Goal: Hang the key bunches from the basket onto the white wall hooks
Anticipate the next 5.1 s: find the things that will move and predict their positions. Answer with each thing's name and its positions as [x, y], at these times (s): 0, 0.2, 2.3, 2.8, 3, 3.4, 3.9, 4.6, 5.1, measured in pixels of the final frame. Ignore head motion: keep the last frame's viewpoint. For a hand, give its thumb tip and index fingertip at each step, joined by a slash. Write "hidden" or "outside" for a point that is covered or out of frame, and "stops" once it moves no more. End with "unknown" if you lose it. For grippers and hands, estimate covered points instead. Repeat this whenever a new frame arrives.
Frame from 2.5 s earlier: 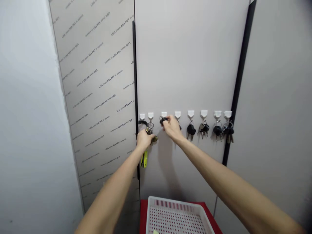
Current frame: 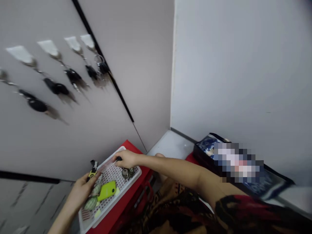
lanyard key bunch with neon yellow tag: hidden [94, 194] [81, 196] stops
black key bunch with short chain: [35, 103] [35, 103] outside hidden hidden hidden hidden hidden hidden
bunch with two black-headed keys: [57, 88] [57, 88] [112, 165] hidden hidden hidden hidden hidden hidden
bunch of several black and silver keys: [74, 77] [74, 77] [74, 77] [68, 77] [74, 78] [59, 60] [10, 41] [77, 129] [89, 145]
black key bunch with metal clasp: [91, 72] [91, 72] [91, 72] [91, 72] [91, 72] [90, 71] [88, 71] [79, 45] [92, 63]
right hand: [115, 165]/[112, 163] [116, 166]/[114, 169] [113, 160]/[110, 164] [67, 72]/[65, 71] [68, 77]/[67, 72] [36, 44]/[45, 55] [75, 71]/[80, 56] [60, 37]/[61, 32] [84, 63]/[89, 66]

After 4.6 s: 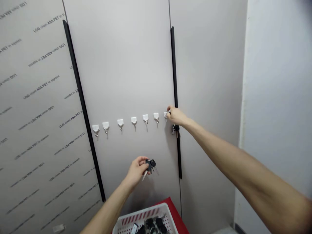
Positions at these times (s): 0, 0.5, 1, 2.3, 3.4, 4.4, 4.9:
lanyard key bunch with neon yellow tag: outside outside outside outside outside outside [94, 197]
bunch of several black and silver keys: [150, 165] [148, 183] [147, 194] hidden hidden hidden hidden
black key bunch with metal clasp: [169, 115] [171, 124] hidden hidden hidden hidden hidden
left hand: [150, 165]/[149, 161] [149, 183]/[149, 177] [147, 195]/[148, 189] [141, 219]/[141, 223] [127, 201]/[126, 217] [121, 210]/[124, 216] [99, 161]/[101, 167]
right hand: [167, 115]/[167, 112] [172, 126]/[172, 128] [175, 123]/[176, 120] unknown

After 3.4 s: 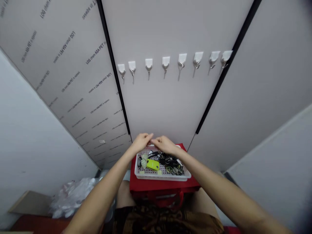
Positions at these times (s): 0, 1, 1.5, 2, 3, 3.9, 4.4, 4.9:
lanyard key bunch with neon yellow tag: [148, 162] [149, 156] [129, 122] [123, 105] [128, 109] stops
black key bunch with metal clasp: hidden hidden hidden hidden hidden [153, 144] [137, 94] [135, 96]
left hand: [153, 134]/[151, 143] [149, 137]/[151, 142] [132, 96]/[133, 103] [123, 82]/[124, 89] [141, 130]/[143, 124] [151, 133]/[151, 131] [137, 90]/[139, 92] unknown
right hand: [151, 140]/[158, 148] [150, 133]/[145, 131] [128, 89]/[130, 97] [118, 78]/[120, 81] unknown

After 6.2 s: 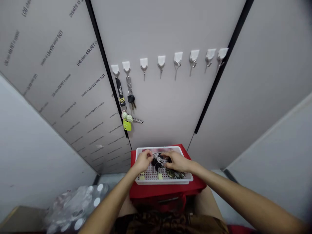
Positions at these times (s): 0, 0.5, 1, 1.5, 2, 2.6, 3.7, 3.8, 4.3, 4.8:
black key bunch with short chain: [162, 161] [156, 147] [149, 119] [145, 85] [146, 88] stops
bunch of several black and silver keys: [156, 162] [151, 167] [151, 167] [151, 167] [151, 167] [154, 162] [155, 147] [155, 145] stops
left hand: [152, 158]/[153, 158] [152, 137]/[152, 140] [143, 107]/[143, 109] [144, 87]/[142, 81] [146, 104]/[145, 98] [154, 167]/[155, 161] [156, 146]/[156, 140] [157, 146]/[158, 141] [157, 143]/[156, 140] [154, 138]/[154, 139]
right hand: [166, 165]/[160, 156] [155, 141]/[152, 142] [145, 108]/[145, 112] [143, 71]/[143, 74] [150, 86]/[148, 85] [164, 165]/[160, 164] [157, 138]/[158, 142] [158, 136]/[159, 140] [160, 132]/[160, 136] [161, 132]/[161, 138]

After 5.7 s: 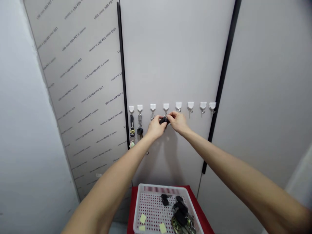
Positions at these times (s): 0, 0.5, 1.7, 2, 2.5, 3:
small black key bunch: [165, 200] [165, 200] [158, 196] [158, 200] stops
black key bunch with large ring: [179, 213] [179, 213] [176, 211] [174, 207] [173, 174] [167, 175]
left hand: [165, 123]/[164, 119] [161, 134]/[161, 127] [156, 200]/[158, 198] [174, 207]/[175, 200] [172, 181]/[173, 180] [170, 174]/[169, 177]
right hand: [168, 116]/[167, 118] [170, 118]/[168, 118] [180, 216]/[173, 210] [172, 196]/[169, 199] [171, 163]/[168, 164] [170, 174]/[166, 170]

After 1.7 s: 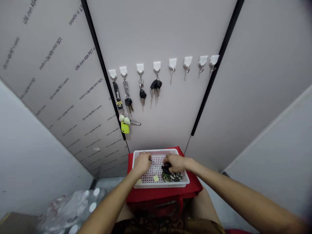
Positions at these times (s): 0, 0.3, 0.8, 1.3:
black key bunch with large ring: [167, 167] [165, 165] [163, 139] [157, 141]
left hand: [150, 161]/[152, 159] [165, 164]/[166, 159] [164, 145]/[164, 144] [162, 140]/[161, 142]
right hand: [170, 169]/[165, 166] [163, 157]/[161, 159] [163, 129]/[159, 131] [162, 139]/[157, 137]

